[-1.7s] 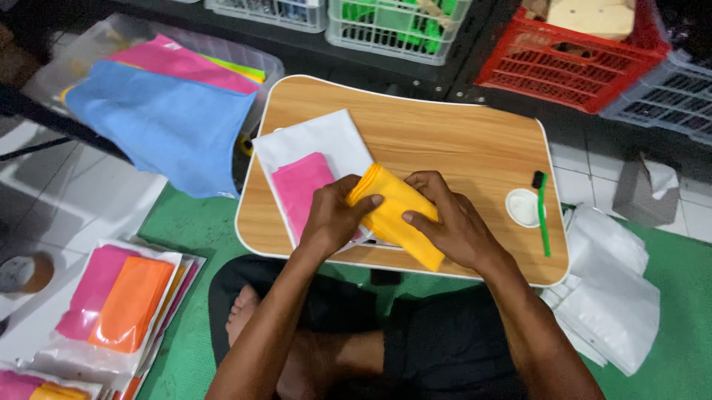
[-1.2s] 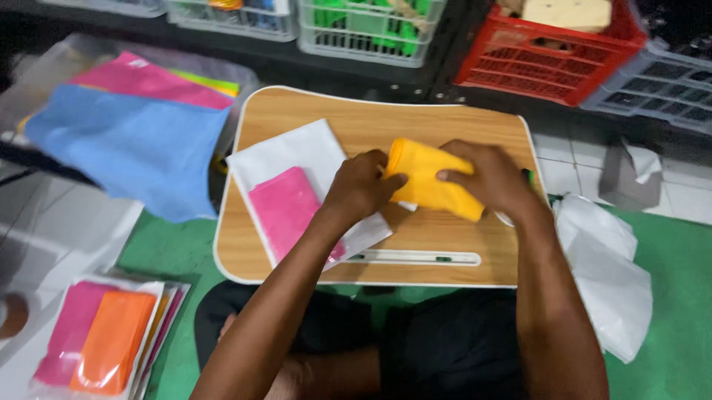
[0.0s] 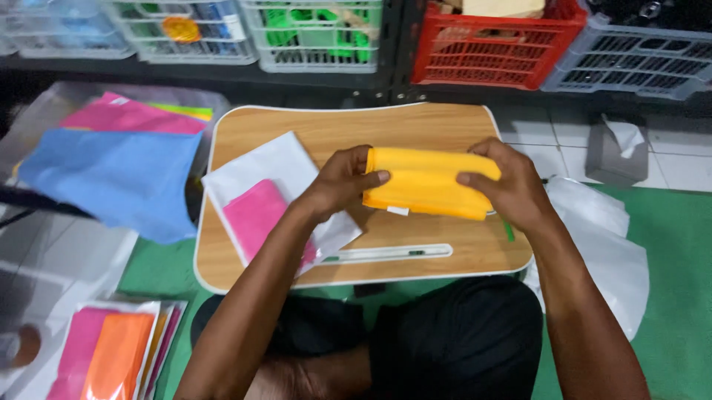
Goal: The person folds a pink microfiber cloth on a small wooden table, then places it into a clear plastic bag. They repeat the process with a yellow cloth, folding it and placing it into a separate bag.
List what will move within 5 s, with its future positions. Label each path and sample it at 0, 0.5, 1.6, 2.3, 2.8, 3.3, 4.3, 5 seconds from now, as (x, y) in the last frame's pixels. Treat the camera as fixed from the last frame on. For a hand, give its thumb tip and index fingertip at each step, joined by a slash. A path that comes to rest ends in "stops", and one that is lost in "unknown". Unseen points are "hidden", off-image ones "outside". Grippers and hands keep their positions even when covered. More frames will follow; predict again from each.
folded yellow cloth: (429, 183) (337, 231) (359, 273) (317, 274) (359, 320) (359, 293) (324, 274) (330, 279)
left hand: (391, 175)/(390, 166) (313, 218)/(315, 207) (299, 268)/(296, 252) (292, 258)/(293, 241) (327, 317)/(326, 259) (326, 266)/(332, 251) (289, 250)/(293, 253) (293, 261)/(293, 245)
right hand: (459, 175)/(467, 155) (390, 241)/(356, 234) (364, 287)/(367, 263) (337, 292)/(320, 267) (361, 309)/(346, 292) (366, 273)/(368, 281) (353, 293)/(338, 274) (360, 298)/(332, 270)

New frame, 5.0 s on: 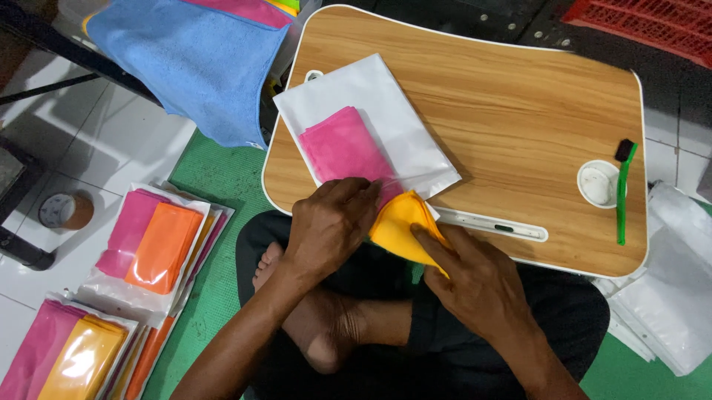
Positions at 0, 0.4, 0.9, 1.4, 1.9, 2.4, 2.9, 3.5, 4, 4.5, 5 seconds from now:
folded yellow cloth: (409, 231) (414, 204) (422, 177) (424, 174) (426, 176) (430, 180) (425, 172) (426, 166) (421, 157) (425, 155) (413, 144)
plastic bag with pink cloth: (365, 136) (366, 130) (367, 123) (367, 121) (366, 125) (359, 125) (356, 114) (344, 113) (335, 114) stops
left hand: (374, 201)/(378, 184) (376, 200)/(392, 190) (401, 201)/(386, 178) (370, 195)/(374, 157) (370, 199)/(382, 184) (376, 215)/(393, 176) (360, 211)/(364, 168) (359, 212)/(357, 164) (352, 185)/(352, 172) (371, 170)/(361, 174) (360, 179)/(359, 181)
right hand: (438, 260)/(417, 223) (424, 233)/(417, 199) (427, 209)/(431, 175) (431, 204)/(436, 171) (428, 206)/(440, 175) (411, 196)/(408, 165) (404, 181)/(409, 155) (388, 178)/(373, 141) (391, 171)/(376, 136) (403, 156)/(391, 117) (379, 144)/(365, 115)

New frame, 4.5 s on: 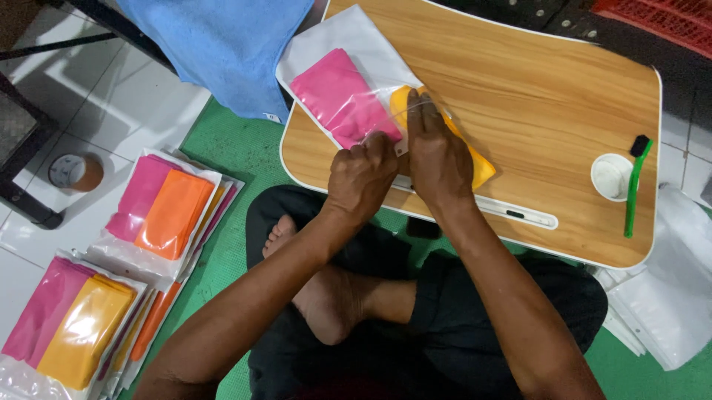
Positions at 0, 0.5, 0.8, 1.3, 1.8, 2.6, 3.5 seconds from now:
folded yellow cloth: (443, 133) (432, 122) (429, 117) (401, 105) (407, 97) (415, 110) (482, 87)
plastic bag with pink cloth: (356, 84) (353, 83) (349, 82) (346, 67) (341, 61) (346, 101) (399, 122)
left hand: (387, 146)/(377, 149) (377, 153)/(375, 155) (379, 157)/(381, 160) (358, 131)/(367, 114) (356, 144)/(355, 79) (314, 91)/(295, 59) (390, 140)/(380, 94)
right hand: (420, 134)/(413, 92) (398, 120)/(386, 89) (398, 135)/(384, 95) (400, 130)/(379, 101) (368, 133)/(368, 93) (411, 161)/(405, 171) (485, 148)/(484, 140)

